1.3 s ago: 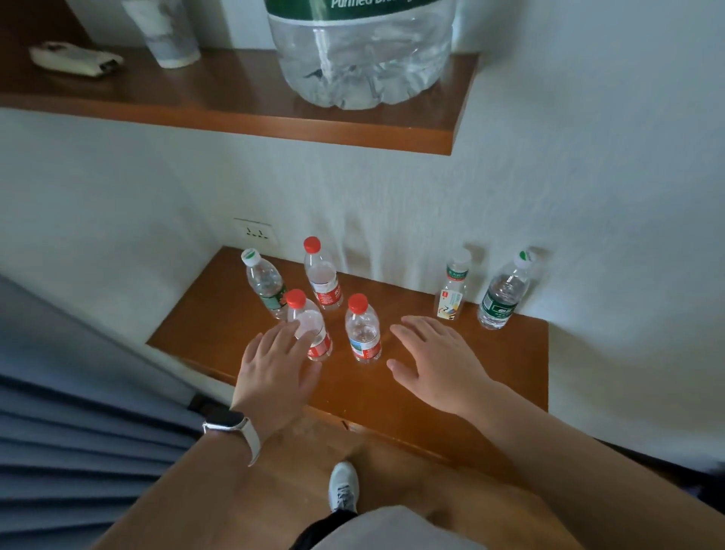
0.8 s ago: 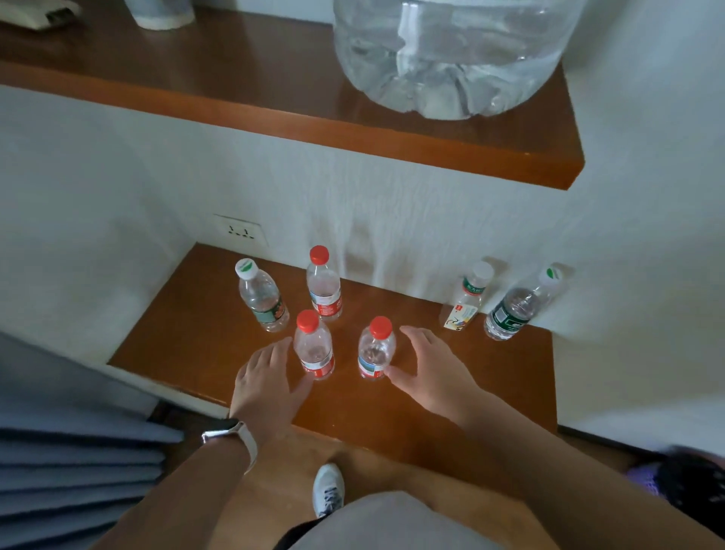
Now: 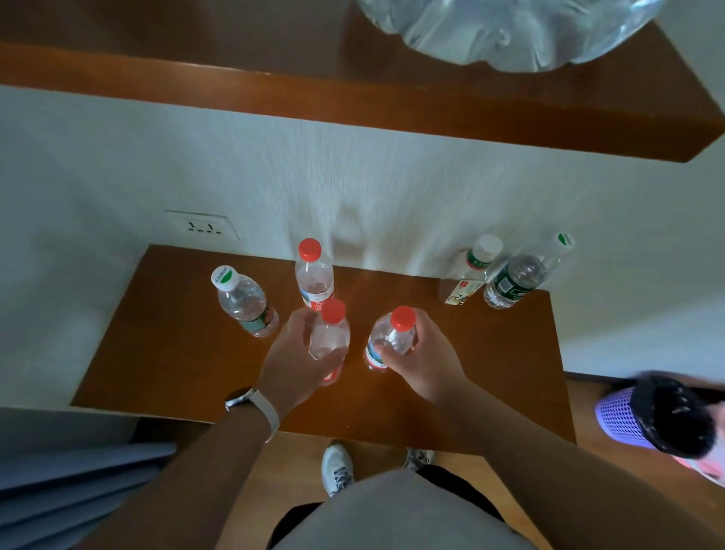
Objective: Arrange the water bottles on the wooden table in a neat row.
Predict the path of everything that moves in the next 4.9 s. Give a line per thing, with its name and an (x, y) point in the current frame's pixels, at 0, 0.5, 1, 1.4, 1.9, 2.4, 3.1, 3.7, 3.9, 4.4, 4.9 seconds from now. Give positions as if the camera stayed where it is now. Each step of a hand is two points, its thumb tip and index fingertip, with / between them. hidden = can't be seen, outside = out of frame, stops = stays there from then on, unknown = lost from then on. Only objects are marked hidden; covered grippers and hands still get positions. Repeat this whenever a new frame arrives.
red-capped water bottle: (330, 339) (371, 285) (385, 248) (386, 246) (369, 254) stops
red-capped water bottle: (389, 339) (421, 298) (427, 262) (425, 258) stops
red-capped water bottle: (315, 277) (315, 277) (315, 277) (315, 277) (315, 277) (315, 277) (315, 277) (312, 281) (313, 279) (327, 249) (331, 257)
green-label water bottle: (246, 303) (246, 303) (246, 303) (246, 303) (246, 303) (246, 303) (246, 303) (248, 302) (250, 296) (280, 253) (287, 247)
left hand: (348, 349)/(322, 314) (392, 292)/(362, 265) (403, 251)/(372, 228) (402, 249)/(373, 225) (399, 256)/(367, 219) (385, 285)/(367, 248) (227, 329)/(209, 289) (239, 289)/(220, 268) (242, 275)/(228, 265) (274, 229)/(267, 217) (282, 232)/(283, 212)
right hand: (376, 348)/(395, 324) (409, 304)/(424, 282) (418, 267)/(426, 252) (418, 261)/(423, 240) (426, 257)/(439, 222) (416, 297)/(417, 264) (317, 297)/(318, 259) (294, 262)/(306, 238) (298, 260)/(310, 243) (323, 232)/(335, 213) (338, 242)/(328, 215)

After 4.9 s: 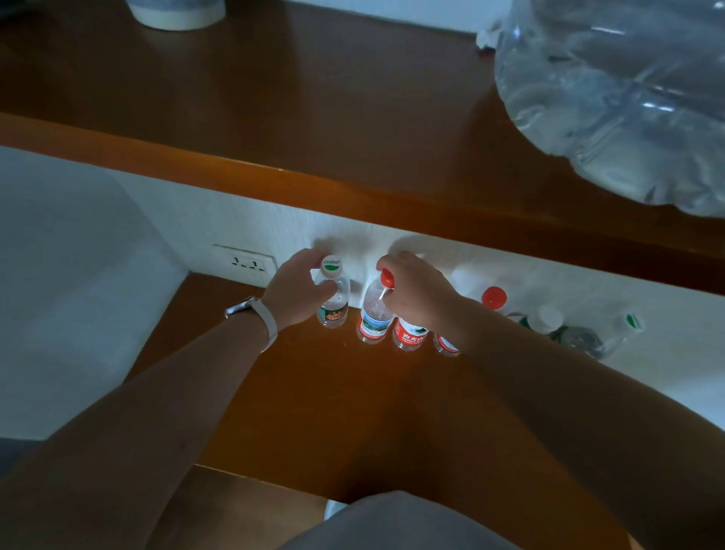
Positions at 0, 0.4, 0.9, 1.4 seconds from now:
red-capped water bottle: (377, 310) (376, 306) (372, 304) (363, 299)
left hand: (332, 282)/(334, 260) (329, 284)/(338, 257) (343, 268)/(336, 252) (335, 268)/(326, 239)
right hand: (389, 298)/(380, 269) (390, 294)/(380, 264) (380, 284)/(375, 258) (371, 285)/(370, 252)

